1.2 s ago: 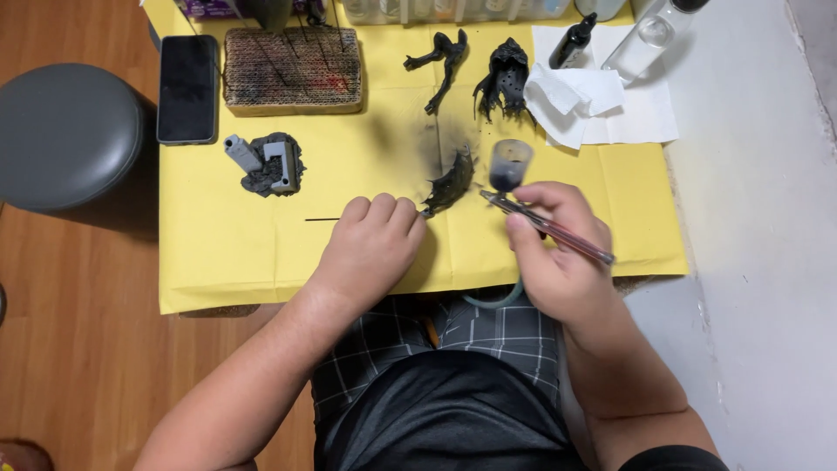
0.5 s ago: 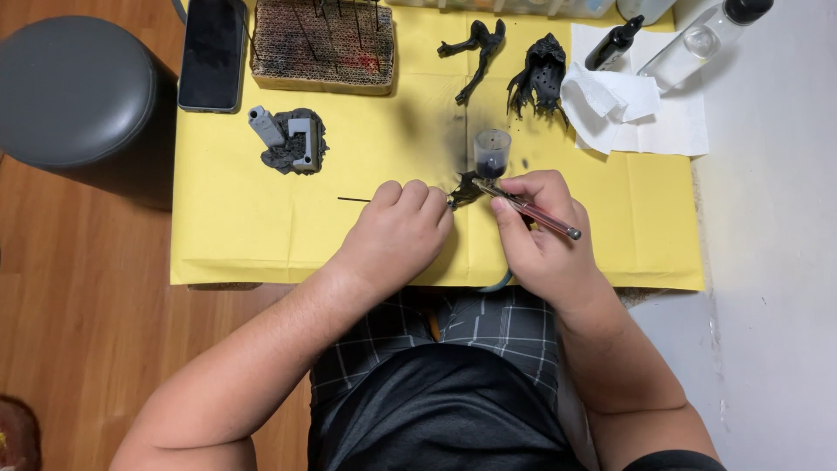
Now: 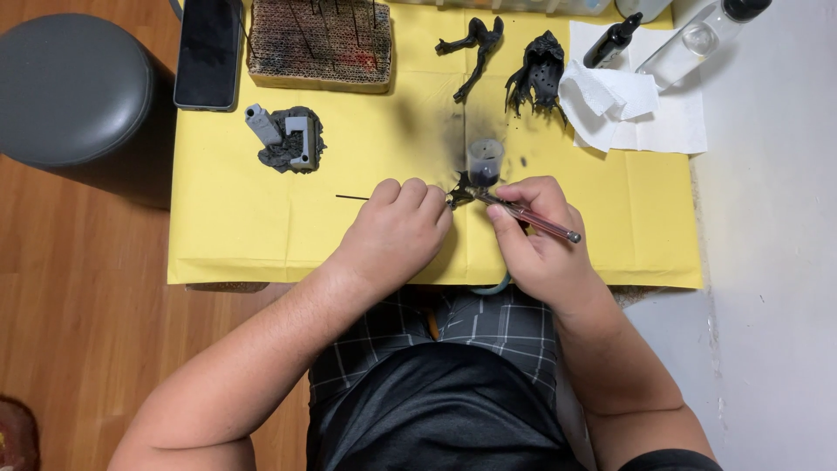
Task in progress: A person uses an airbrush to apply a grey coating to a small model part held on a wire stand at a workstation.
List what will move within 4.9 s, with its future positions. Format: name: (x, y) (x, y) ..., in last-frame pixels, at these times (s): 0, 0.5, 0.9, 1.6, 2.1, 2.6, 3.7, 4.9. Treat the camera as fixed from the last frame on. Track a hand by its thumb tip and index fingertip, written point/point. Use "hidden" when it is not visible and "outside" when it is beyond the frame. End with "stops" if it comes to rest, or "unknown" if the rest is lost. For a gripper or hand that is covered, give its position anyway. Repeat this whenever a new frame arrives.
airbrush with red handle and paint cup: (518, 211) (535, 212) (536, 213) (550, 204) (547, 206) (549, 208) (557, 195) (595, 219)
dark cape-like model part on wire holder: (460, 191) (470, 183) (470, 181) (475, 180) (474, 181) (473, 181) (475, 182) (468, 171)
left hand: (426, 211)/(433, 210) (426, 211)/(431, 213) (424, 211)/(431, 213) (426, 212)/(433, 213) (424, 213)/(431, 214) (424, 211)/(427, 218) (415, 205)/(414, 214) (412, 199)/(418, 204)
right hand: (500, 203)/(506, 193) (520, 204)/(522, 192) (524, 203)/(530, 194) (533, 194)/(542, 186) (530, 198)/(541, 188) (532, 200)/(539, 191) (545, 191)/(549, 182) (579, 210)/(590, 197)

